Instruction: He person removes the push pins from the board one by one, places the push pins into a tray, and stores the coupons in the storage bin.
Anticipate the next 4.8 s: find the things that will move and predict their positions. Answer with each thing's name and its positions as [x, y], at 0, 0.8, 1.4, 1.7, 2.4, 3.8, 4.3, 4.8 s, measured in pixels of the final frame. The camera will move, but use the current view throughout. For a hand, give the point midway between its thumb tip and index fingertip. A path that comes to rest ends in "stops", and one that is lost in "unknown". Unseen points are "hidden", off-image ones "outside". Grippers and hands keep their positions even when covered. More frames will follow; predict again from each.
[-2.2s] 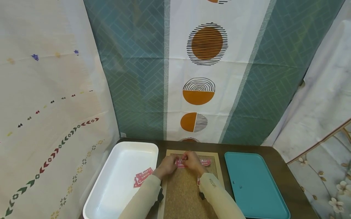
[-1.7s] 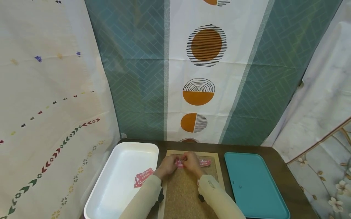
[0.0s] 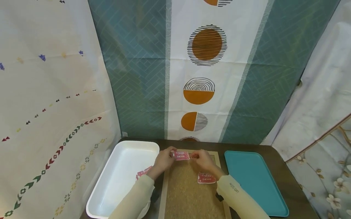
pink coupon: [182, 156] [176, 153] [169, 155] [164, 154] [151, 157] [145, 174] stops
small push pin: [191, 156] [199, 158] [207, 159] [209, 160] [217, 163] [233, 175] [233, 178] [234, 179]
left hand: [174, 154] [168, 153] [161, 155] [156, 155] [141, 157] [136, 174] [137, 174] [137, 168]
right hand: [190, 159] [198, 160] [205, 160] [208, 162] [216, 164] [231, 175] [231, 177] [231, 178]

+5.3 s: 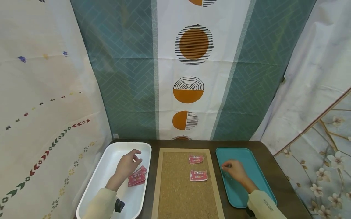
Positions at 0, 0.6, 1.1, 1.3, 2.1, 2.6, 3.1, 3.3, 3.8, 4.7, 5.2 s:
left hand: [139, 158] [155, 157] [165, 158] [168, 158] [174, 160] [179, 164] [183, 168] [186, 170] [190, 174] stops
right hand: [220, 168] [213, 167] [208, 166] [206, 166] [202, 166] [200, 166] [199, 168] [198, 169] [196, 172] stops

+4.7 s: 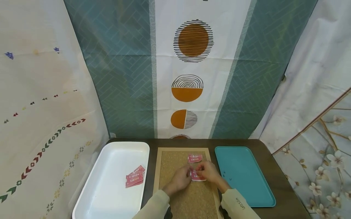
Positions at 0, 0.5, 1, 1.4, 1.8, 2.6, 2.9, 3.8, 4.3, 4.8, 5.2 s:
pink coupon: [197, 175] [197, 176] [196, 176] [196, 176] [196, 176] [196, 176] [196, 176] [192, 174] [190, 168] [183, 164] [173, 162]
small push pin: [197, 172] [197, 172] [197, 172] [197, 172] [197, 172] [197, 172] [196, 172] [198, 169] [201, 166] [204, 167] [207, 168]
left hand: [191, 174] [190, 174] [190, 174] [190, 174] [190, 174] [190, 174] [190, 174] [184, 171] [182, 166] [174, 162] [165, 160]
right hand: [196, 172] [195, 173] [196, 173] [196, 174] [196, 174] [195, 173] [194, 173] [196, 170] [199, 169] [202, 168] [206, 169]

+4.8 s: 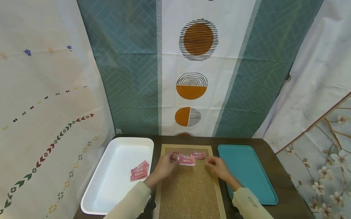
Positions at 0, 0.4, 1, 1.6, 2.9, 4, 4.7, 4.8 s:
pink coupon: [186, 159] [177, 157] [164, 155] [154, 157] [140, 169] stops
small push pin: [206, 164] [210, 165] [214, 166] [220, 167] [228, 171] [229, 175] hidden hidden
left hand: [177, 158] [168, 155] [155, 153] [144, 156] [130, 167] [130, 171] [150, 149] [153, 148]
right hand: [205, 164] [209, 166] [213, 167] [220, 167] [227, 171] [228, 175] [224, 168] [223, 166]

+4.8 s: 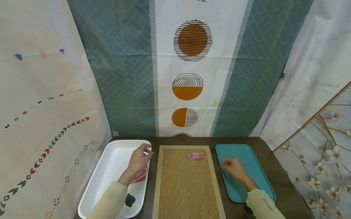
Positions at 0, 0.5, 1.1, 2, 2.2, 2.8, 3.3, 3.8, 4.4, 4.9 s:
left hand: [150, 150] [161, 152] [170, 151] [178, 153] [180, 154] [184, 155] [185, 155] [188, 153] stops
right hand: [221, 166] [214, 163] [209, 159] [202, 157] [200, 156] [198, 155] [196, 154] stops

